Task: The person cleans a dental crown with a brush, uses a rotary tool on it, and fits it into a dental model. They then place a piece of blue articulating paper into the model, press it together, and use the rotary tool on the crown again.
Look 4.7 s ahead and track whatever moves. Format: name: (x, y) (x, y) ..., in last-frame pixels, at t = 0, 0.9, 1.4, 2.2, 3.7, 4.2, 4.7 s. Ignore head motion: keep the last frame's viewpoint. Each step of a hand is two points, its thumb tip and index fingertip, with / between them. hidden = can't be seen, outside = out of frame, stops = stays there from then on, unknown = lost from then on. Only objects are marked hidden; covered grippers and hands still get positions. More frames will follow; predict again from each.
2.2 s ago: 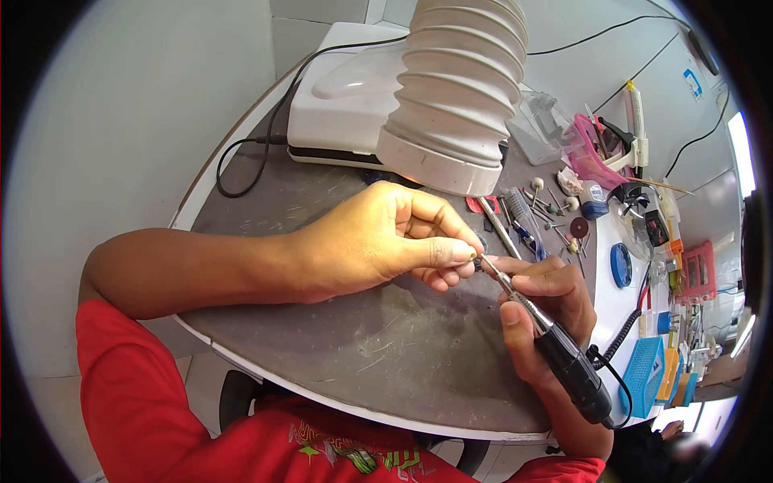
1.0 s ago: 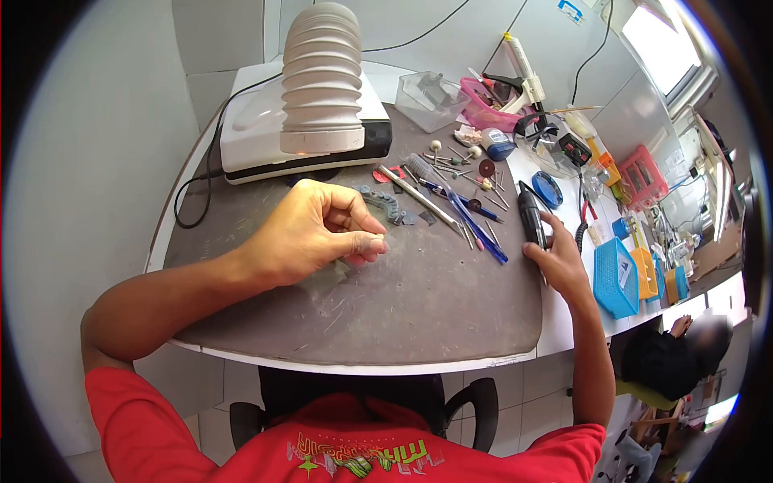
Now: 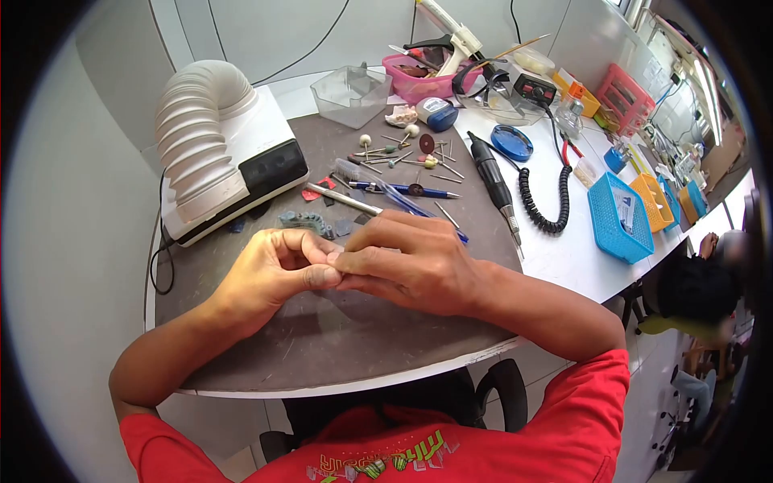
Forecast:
small ivory dental crown: (336, 261) (367, 251) stops
left hand: (333, 277)/(326, 266) (311, 250)/(315, 235) (291, 217)/(309, 196) (299, 242)/(302, 219) (298, 236)/(304, 188) (306, 238)/(309, 194) (308, 235)/(309, 195)
right hand: (349, 278)/(343, 263) (384, 207)/(372, 191) (392, 186)/(395, 182) (491, 118)/(495, 88) (375, 254)/(374, 243) (383, 238)/(376, 229) (386, 224)/(381, 214)

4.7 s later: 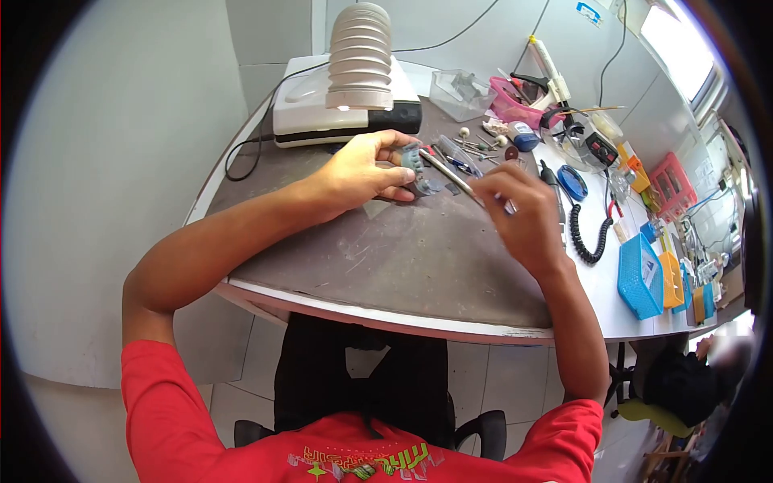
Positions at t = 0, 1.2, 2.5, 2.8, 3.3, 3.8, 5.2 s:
gray-blue dental arch model with crown socket: (415, 168) (407, 179) (409, 179) (401, 177) (387, 175) (394, 178) (386, 178)
blue-handled brush: (460, 157) (485, 182) (493, 153) (507, 169) (530, 199) (554, 233) (554, 233)
left hand: (415, 174)/(420, 148) (406, 195)/(398, 157) (404, 188)/(411, 144) (403, 192)/(406, 166) (408, 192)/(411, 169) (417, 194)/(417, 171) (417, 173)/(419, 165)
right hand: (486, 187)/(484, 178) (499, 212)/(491, 170) (496, 167)/(499, 145) (467, 191)/(478, 189) (443, 158)/(446, 155) (440, 177)/(444, 173) (436, 174)/(430, 180)

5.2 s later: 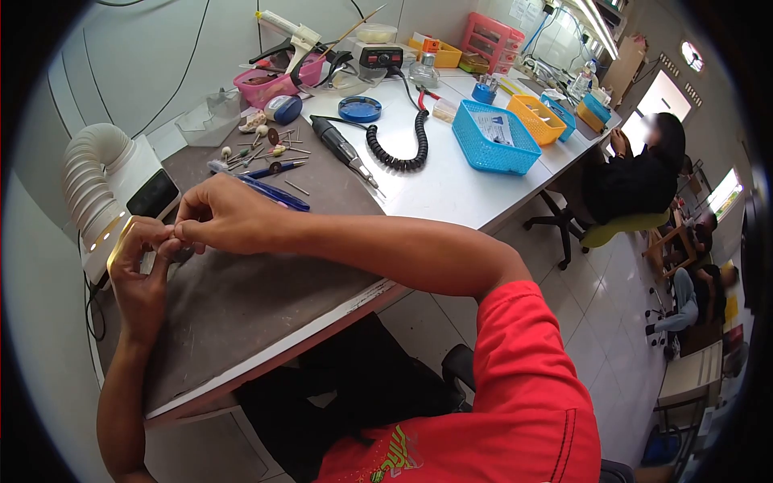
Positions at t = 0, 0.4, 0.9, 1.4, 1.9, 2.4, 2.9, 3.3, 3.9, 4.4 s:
left hand: (174, 242)/(169, 236) (160, 230)/(163, 218) (159, 226)/(162, 216) (172, 233)/(166, 209) (174, 239)/(169, 206) (174, 234)/(176, 229) (163, 240)/(175, 230) (160, 242)/(164, 230) (163, 243)/(165, 230) (168, 246)/(172, 231)
right hand: (180, 234)/(186, 238) (179, 191)/(188, 187) (186, 206)/(186, 197) (184, 239)/(179, 225) (193, 201)/(189, 194) (186, 229)/(181, 222) (177, 235)/(179, 227) (187, 191)/(185, 197) (178, 220)/(180, 217) (175, 230)/(184, 234)

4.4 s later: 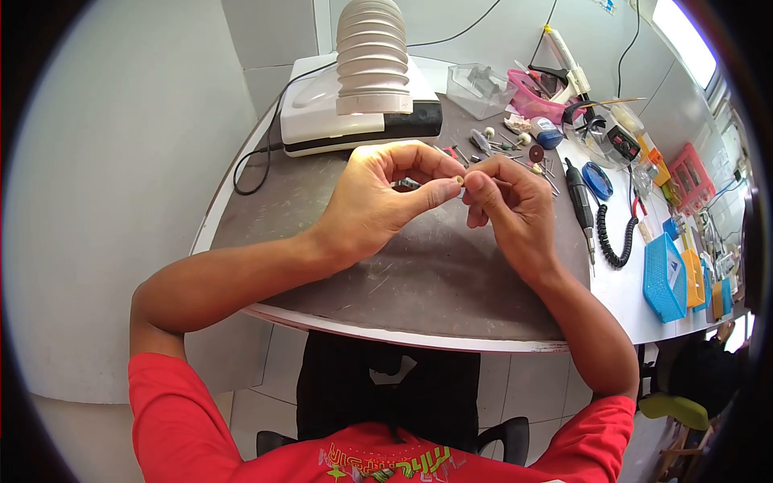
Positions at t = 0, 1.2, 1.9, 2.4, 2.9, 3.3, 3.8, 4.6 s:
small ivory dental crown: (459, 181) (472, 161) (469, 166) (463, 170) (465, 168) (459, 177) (455, 182) (452, 189)
gray-blue dental arch model with crown socket: (407, 185) (407, 185) (435, 163) (439, 168) (441, 166) (442, 167) (442, 171) (445, 175)
left hand: (458, 189)/(460, 176) (439, 203)/(446, 166) (432, 171)/(431, 150) (434, 156)/(440, 137) (441, 173)/(442, 133) (441, 174)/(442, 136) (445, 179)/(446, 140) (446, 189)/(453, 147)
right hand: (467, 178)/(461, 186) (483, 160)/(471, 155) (475, 166)/(464, 156) (469, 171)/(459, 164) (472, 167)/(458, 166) (463, 180)/(456, 162) (459, 187)/(454, 164) (456, 187)/(456, 167)

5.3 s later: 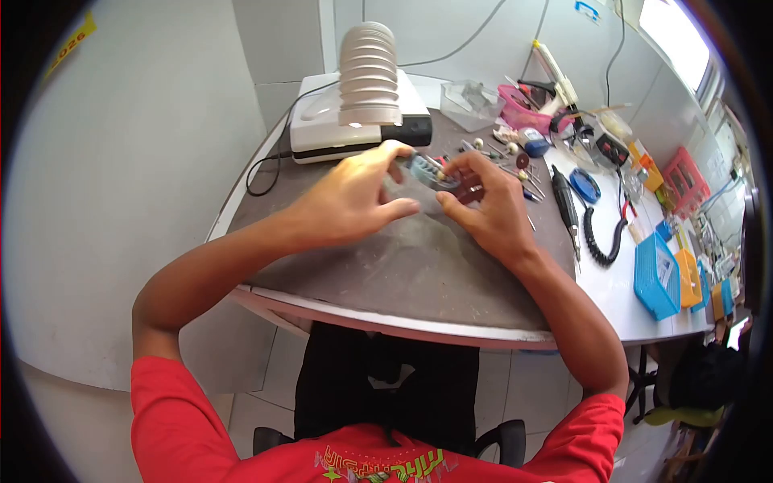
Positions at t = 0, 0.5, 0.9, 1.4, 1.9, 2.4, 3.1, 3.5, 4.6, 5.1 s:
small ivory dental crown: (441, 175) (426, 189) (426, 189) (426, 189) (426, 189) (426, 189) (426, 189) (426, 189) (451, 174) hidden
gray-blue dental arch model with crown socket: (431, 173) (421, 189) (421, 189) (421, 189) (421, 189) (421, 189) (421, 189) (421, 189) (440, 172) (436, 178)
right hand: (443, 197)/(452, 175) (437, 206)/(443, 184) (434, 214)/(438, 189) (433, 211)/(436, 186) (437, 210)/(440, 184) (437, 208)/(441, 184) (432, 212)/(434, 188) (437, 210)/(438, 186) (452, 193)/(456, 169) (450, 201)/(459, 172)

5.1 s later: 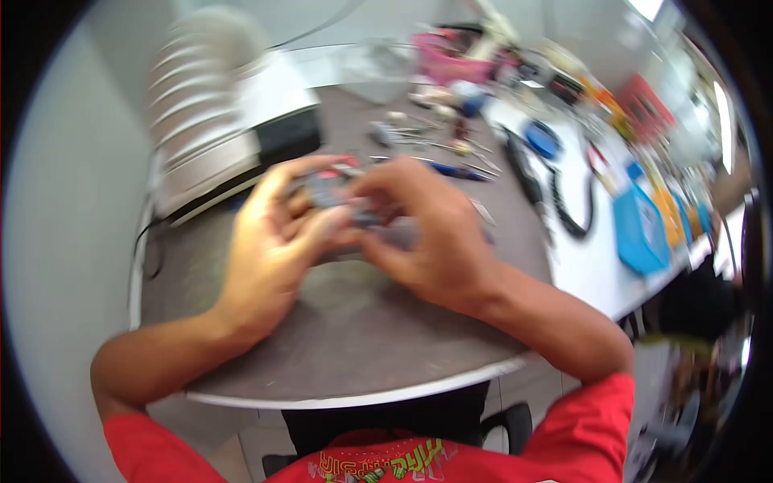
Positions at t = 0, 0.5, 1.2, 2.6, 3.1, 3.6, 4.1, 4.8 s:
gray-blue dental arch model with crown socket: (338, 199) (347, 223) (317, 217) (325, 214) (325, 214) (326, 214) (325, 215) (328, 220)
gray-blue opposing dental arch model: hidden hidden (643, 171) (369, 208) (363, 209) stops
left hand: (345, 207)/(336, 162) (350, 236)/(353, 174) (317, 224)/(324, 171) (308, 214)/(319, 187) (310, 218)/(321, 190) (315, 227)/(324, 191) (316, 228)/(323, 194) (317, 231)/(325, 200)
right hand: (362, 233)/(365, 192) (618, 159)/(624, 153) (653, 169)/(643, 159) (368, 231)/(369, 210) (363, 232)/(366, 211) (361, 236)/(364, 211) (362, 238)/(364, 209) (356, 242)/(359, 209)

